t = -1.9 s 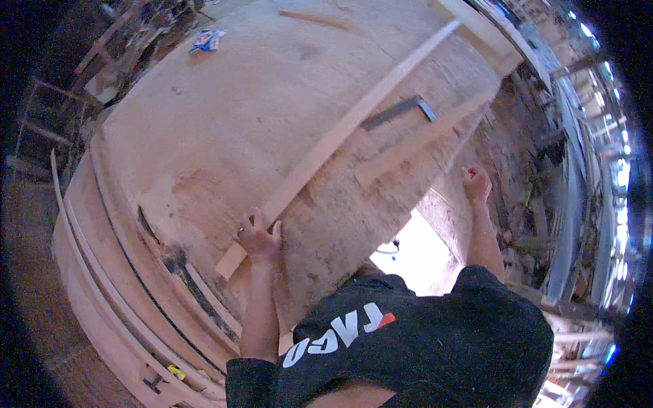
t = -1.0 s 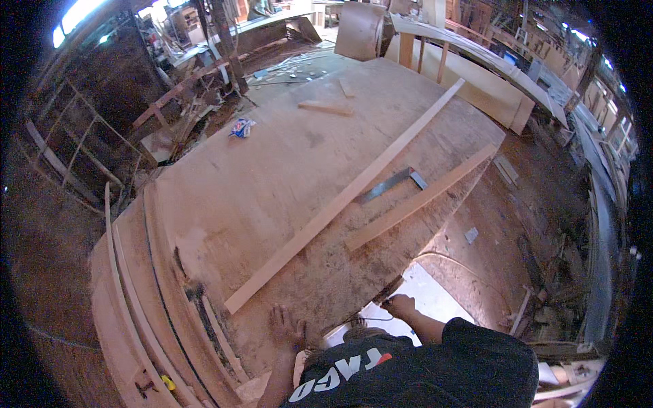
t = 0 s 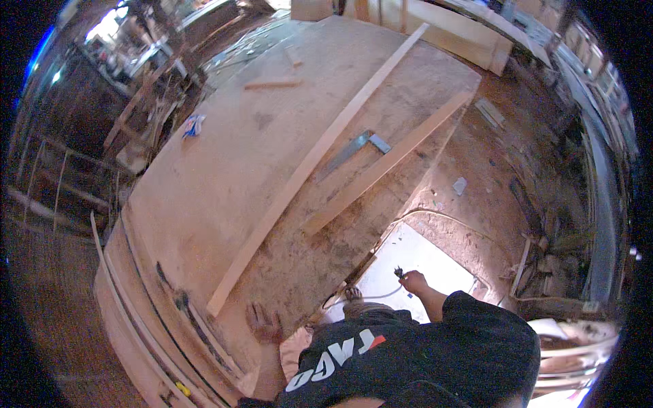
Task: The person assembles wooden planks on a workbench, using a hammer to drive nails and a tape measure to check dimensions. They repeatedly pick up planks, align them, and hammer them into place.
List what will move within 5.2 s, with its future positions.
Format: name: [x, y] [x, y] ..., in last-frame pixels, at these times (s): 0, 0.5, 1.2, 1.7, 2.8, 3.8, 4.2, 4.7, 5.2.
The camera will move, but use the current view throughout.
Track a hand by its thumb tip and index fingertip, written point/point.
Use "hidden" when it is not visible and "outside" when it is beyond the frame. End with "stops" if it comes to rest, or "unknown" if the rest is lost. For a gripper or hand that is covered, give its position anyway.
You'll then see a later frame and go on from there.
longest thin plywood strip: [124, 319] [124, 319] [124, 319] [166, 375] [146, 379] [136, 381] stops
long thin plywood strip: [139, 318] [139, 318] [139, 318] [139, 318] [139, 318] [133, 360] stops
left hand: [275, 313]/[259, 303] [285, 321]/[274, 316] outside outside outside [174, 398]/[163, 399] [216, 404]/[216, 407] [216, 377]/[209, 373] [220, 404]/[226, 407]
right hand: [400, 281]/[406, 280] [406, 288]/[407, 285] [361, 314]/[361, 311] [355, 301]/[353, 299] [315, 364]/[320, 358] [350, 345]/[354, 341] [296, 348]/[307, 352] [255, 346]/[259, 338] [301, 365]/[317, 357]

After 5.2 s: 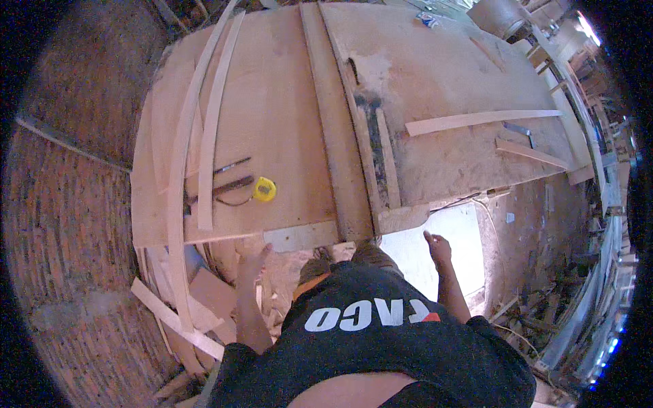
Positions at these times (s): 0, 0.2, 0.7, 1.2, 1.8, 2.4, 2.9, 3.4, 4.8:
longest thin plywood strip: [186, 128] [186, 128] [186, 128] [186, 128] [186, 128] [186, 128] [186, 128] [186, 128] [172, 108]
long thin plywood strip: [213, 112] [213, 112] [213, 112] [213, 112] [213, 112] [213, 112] [213, 112] [213, 112] [200, 102]
large wooden T-square: [336, 122] [336, 122] [337, 105] [340, 106] [338, 111] [420, 137] [369, 140] [335, 123] [325, 100]
left hand: [271, 249]/[263, 259] [262, 220]/[262, 233] [265, 217]/[269, 223] [265, 216]/[270, 223] [277, 225]/[271, 226] [353, 248]/[345, 244] [287, 301]/[297, 297] [232, 243]/[211, 243] [215, 222]/[183, 214]
right hand: [423, 236]/[430, 239] [416, 201]/[417, 212] [413, 193]/[411, 199] [417, 195]/[417, 200] [414, 204]/[406, 202] [445, 231]/[455, 213] [400, 250]/[393, 226] [398, 243]/[393, 220] [240, 197]/[239, 188]

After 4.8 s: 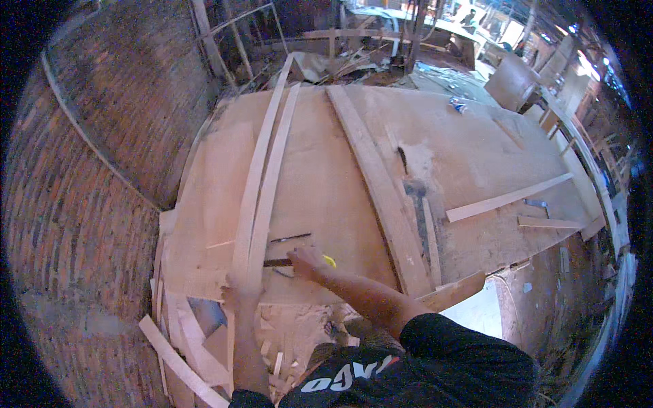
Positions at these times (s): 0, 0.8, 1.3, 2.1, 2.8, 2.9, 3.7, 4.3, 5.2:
longest thin plywood strip: [255, 175] [354, 240] stops
long thin plywood strip: [272, 173] [288, 223] stops
large wooden T-square: [380, 184] [380, 184] [380, 184] [394, 231] stops
dark-handled hammer: [276, 263] [406, 253] [456, 239] [412, 224] [413, 220] [417, 216] [408, 225] [452, 240] [457, 243]
left hand: [258, 289]/[225, 275] [241, 289]/[208, 272] [343, 300]/[313, 286] [393, 313]/[356, 299] [395, 311]/[369, 308] [394, 311]/[369, 308] [392, 312]/[369, 307] [392, 311]/[370, 309] [424, 351]/[413, 355]
right hand: [289, 269]/[288, 260] [436, 291]/[431, 283] [463, 259]/[464, 255] [425, 237]/[421, 229] [424, 233]/[421, 224] [426, 231]/[424, 220] [416, 237]/[413, 229] [465, 255]/[465, 247] [411, 344]/[400, 341]

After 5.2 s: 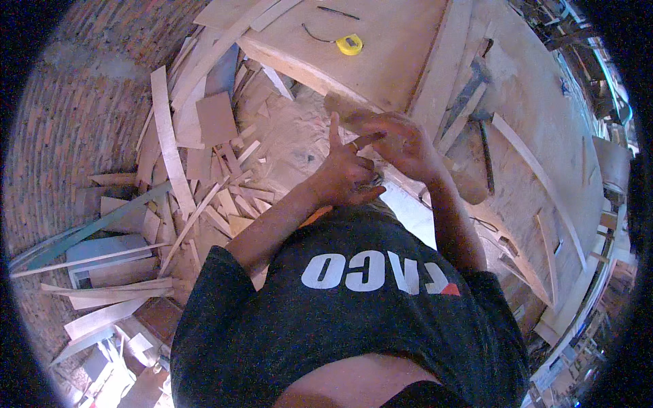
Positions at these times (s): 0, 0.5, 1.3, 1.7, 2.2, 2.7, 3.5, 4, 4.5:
large wooden T-square: [441, 66] [441, 66] [441, 66] [444, 49] [434, 45] [405, 34] [380, 40] [371, 56] [369, 91]
dark-handled hammer: [487, 151] [487, 151] [487, 151] [487, 151] [487, 151] [487, 151] [477, 136] [476, 143] [450, 74]
left hand: [379, 186]/[365, 182] [347, 206]/[355, 185] [342, 197]/[348, 178] [316, 184]/[313, 163] [317, 185]/[311, 176] [314, 151]/[319, 152] [299, 143]/[283, 148] [288, 179]/[267, 184] [275, 245]/[267, 244]
right hand: [374, 148]/[367, 132] [320, 180]/[315, 168] [336, 169]/[334, 153] [430, 188]/[447, 156] [400, 179]/[410, 158] [335, 183]/[332, 161] [471, 157]/[480, 149] [471, 147]/[470, 146] [448, 92]/[452, 75]

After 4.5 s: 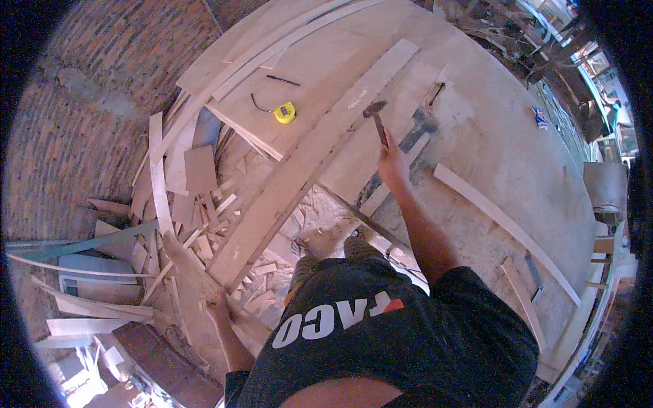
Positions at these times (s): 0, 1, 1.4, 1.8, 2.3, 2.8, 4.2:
large wooden T-square: [311, 155] [311, 157] [308, 156] [308, 156] [308, 154] [316, 143] [316, 142]
dark-handled hammer: [382, 131] [362, 123] [355, 121] [353, 121] [358, 123] [398, 172] [398, 172]
left hand: [225, 289]/[221, 288] [223, 295]/[213, 294] [222, 298]/[216, 298] [223, 298]/[215, 298] [222, 296]/[217, 296] [220, 289]/[216, 289] [217, 274]/[214, 275]
right hand: [382, 149]/[386, 131] [364, 142]/[366, 120] [362, 143]/[362, 121] [363, 139]/[361, 118] [366, 143]/[366, 124] [395, 178]/[396, 174] [497, 377]/[468, 365]

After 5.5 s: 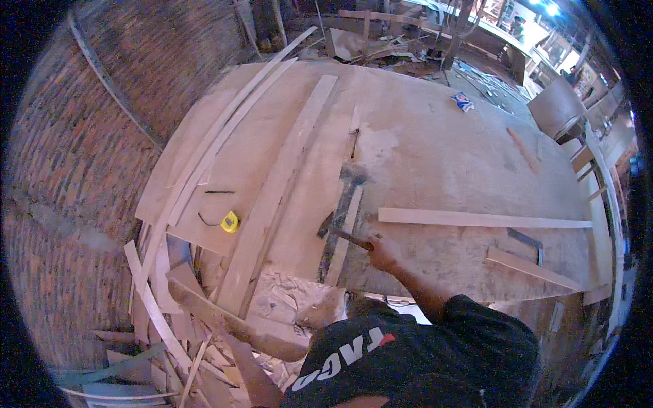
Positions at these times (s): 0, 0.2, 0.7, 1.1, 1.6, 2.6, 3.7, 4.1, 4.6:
medium-length pale wooden strip: [495, 220] [495, 220] [495, 220] [495, 220] [495, 220] [495, 220] [498, 236] [510, 259] [508, 255]
large wooden T-square: [276, 184] [284, 170] [302, 149] stops
dark-handled hammer: [349, 237] [367, 246] [386, 252] [399, 254] stops
left hand: [219, 324]/[223, 320] [238, 303]/[243, 298] [261, 290]/[267, 292] [271, 310]/[273, 310] [288, 329]/[286, 326] [407, 237]/[402, 214] [420, 258]/[417, 238] [437, 298]/[445, 274] [438, 291]/[443, 269]
right hand: [369, 254]/[367, 246] [397, 255]/[393, 251] [409, 269]/[412, 258] [381, 309]/[388, 298] [377, 333]/[383, 326] [438, 347]/[440, 346] [449, 328]/[451, 325] [478, 279]/[473, 276] [484, 291]/[479, 292]

